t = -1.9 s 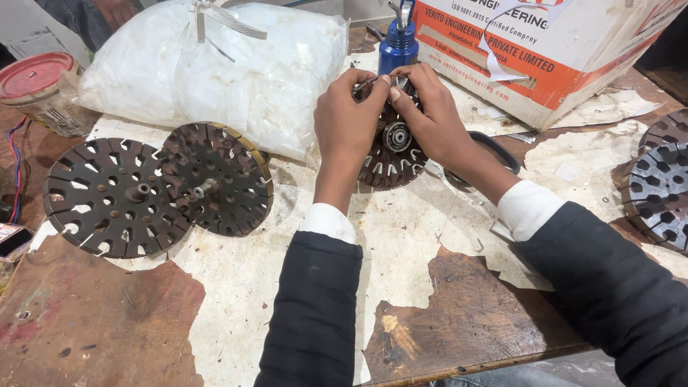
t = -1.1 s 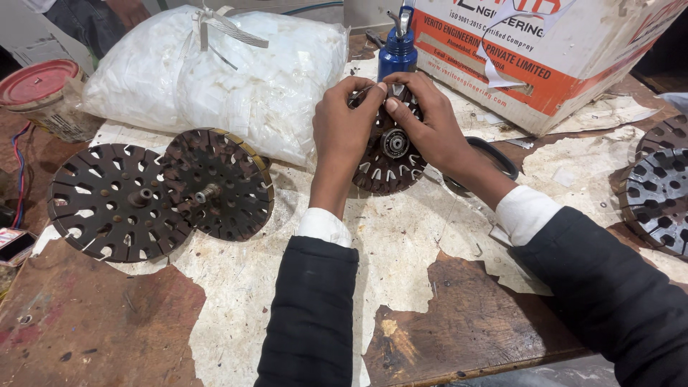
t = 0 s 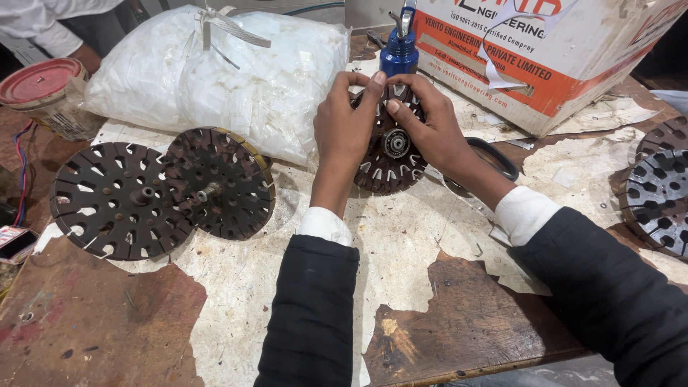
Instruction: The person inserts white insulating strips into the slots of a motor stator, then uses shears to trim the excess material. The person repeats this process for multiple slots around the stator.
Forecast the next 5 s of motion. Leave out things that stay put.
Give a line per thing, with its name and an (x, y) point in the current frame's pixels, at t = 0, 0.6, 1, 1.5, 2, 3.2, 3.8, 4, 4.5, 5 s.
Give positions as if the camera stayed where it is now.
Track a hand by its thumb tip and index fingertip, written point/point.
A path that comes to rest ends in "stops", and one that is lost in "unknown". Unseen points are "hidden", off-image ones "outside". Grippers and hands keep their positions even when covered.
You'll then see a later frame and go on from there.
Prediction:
left hand: (383, 76)/(367, 89) (387, 84)/(374, 90) (354, 78)/(364, 91) (353, 74)/(368, 91) (353, 71)/(366, 94) (380, 82)/(370, 95) (382, 86)/(376, 90) (353, 70)/(356, 83) (343, 76)/(362, 89) (347, 68)/(373, 92)
right hand: (390, 105)/(390, 83) (391, 103)/(392, 84) (389, 103)/(384, 87) (398, 101)/(386, 85) (398, 102)/(385, 86) (397, 105)/(387, 85) (400, 105)/(390, 86) (400, 103)/(390, 86) (421, 97)/(389, 83) (420, 81)/(390, 81)

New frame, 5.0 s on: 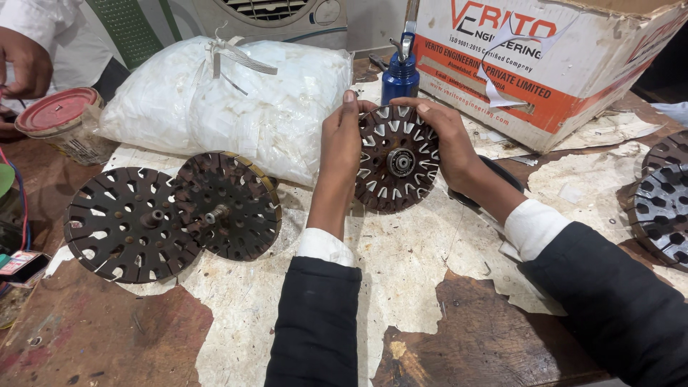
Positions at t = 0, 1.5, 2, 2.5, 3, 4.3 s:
motor stator with white slot insulation: (397, 159) (403, 159) (402, 158) (401, 159) (410, 153) (408, 157)
left hand: (350, 94)/(376, 115) (366, 97)/(376, 120) (368, 96)/(375, 122) (365, 100)/(375, 128) (378, 102)/(395, 97) (386, 103)/(383, 103)
right hand: (421, 105)/(392, 105) (495, 146)/(484, 139) (474, 135)/(464, 124) (488, 154)/(482, 139) (476, 123)/(483, 126) (400, 122)/(392, 82)

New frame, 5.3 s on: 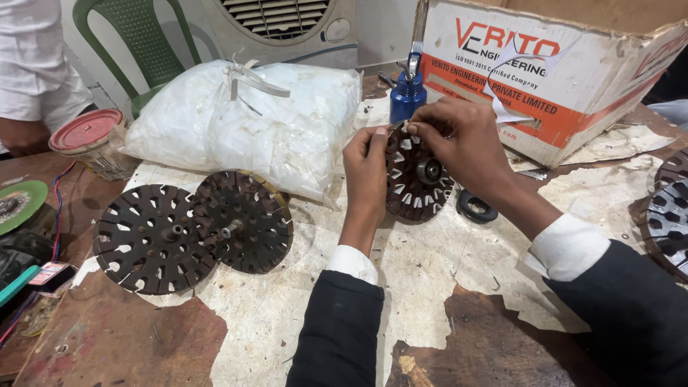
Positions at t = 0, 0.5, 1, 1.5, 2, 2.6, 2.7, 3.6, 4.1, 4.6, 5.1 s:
left hand: (382, 129)/(397, 132) (397, 132)/(412, 135) (384, 133)/(399, 138) (423, 136)/(399, 127) (413, 132)/(398, 133) (383, 131)/(398, 132) (387, 131)/(398, 131) (384, 132)/(391, 134) stops
right hand: (410, 127)/(414, 118) (425, 124)/(424, 114) (405, 133)/(410, 123) (412, 182)/(398, 125) (412, 185)/(405, 125) (413, 150)/(403, 126) (418, 139)/(403, 129) (405, 128)/(399, 136) (413, 136)/(398, 134) (421, 138)/(396, 130) (420, 140)/(396, 131)

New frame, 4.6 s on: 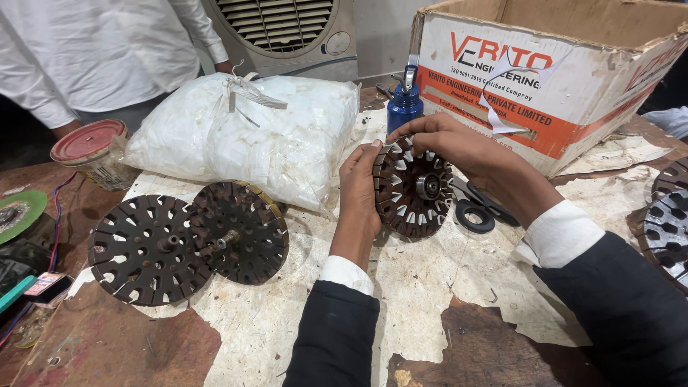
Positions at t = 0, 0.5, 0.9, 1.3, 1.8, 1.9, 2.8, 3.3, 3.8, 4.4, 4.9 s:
left hand: (377, 142)/(383, 150) (377, 140)/(384, 144) (362, 138)/(383, 153) (363, 138)/(383, 150) (382, 157)/(387, 143) (384, 158)/(388, 144) (380, 149)/(386, 148) stops
right hand: (414, 149)/(390, 142) (413, 152)/(390, 143) (412, 153)/(388, 142) (412, 148)/(388, 140) (403, 152)/(397, 128) (404, 150)/(399, 136) (403, 152)/(400, 141) (401, 148)/(399, 139) (403, 146)/(405, 140) stops

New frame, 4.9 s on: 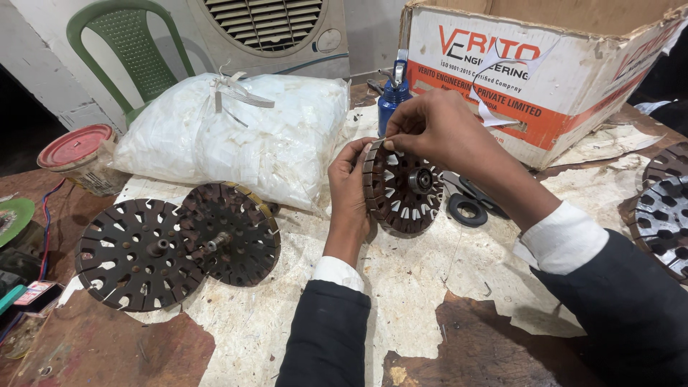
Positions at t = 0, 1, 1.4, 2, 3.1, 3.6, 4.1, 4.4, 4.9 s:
right hand: (391, 145)/(393, 133) (389, 147)/(396, 112) (387, 149)/(387, 139) (386, 137)/(382, 136) (382, 141)/(382, 139) (385, 139)/(392, 124) (395, 146)/(392, 133) (392, 148)/(390, 134) (385, 151)/(397, 140)

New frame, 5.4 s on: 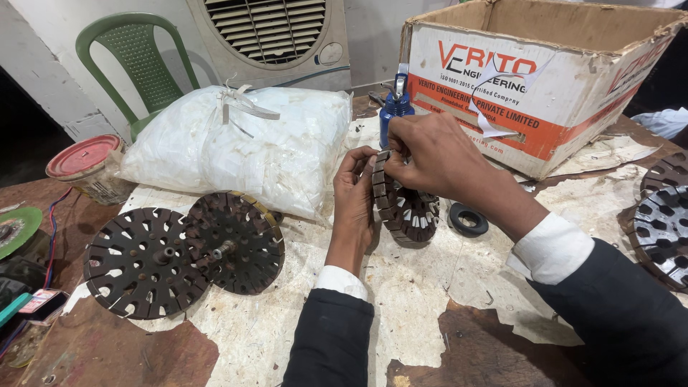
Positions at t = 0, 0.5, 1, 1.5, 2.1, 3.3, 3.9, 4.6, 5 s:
right hand: (393, 160)/(409, 152) (396, 167)/(403, 150) (400, 163)/(404, 151) (401, 160)/(409, 148) (400, 162)/(408, 151) (395, 166)/(397, 152) (392, 166)/(388, 150) stops

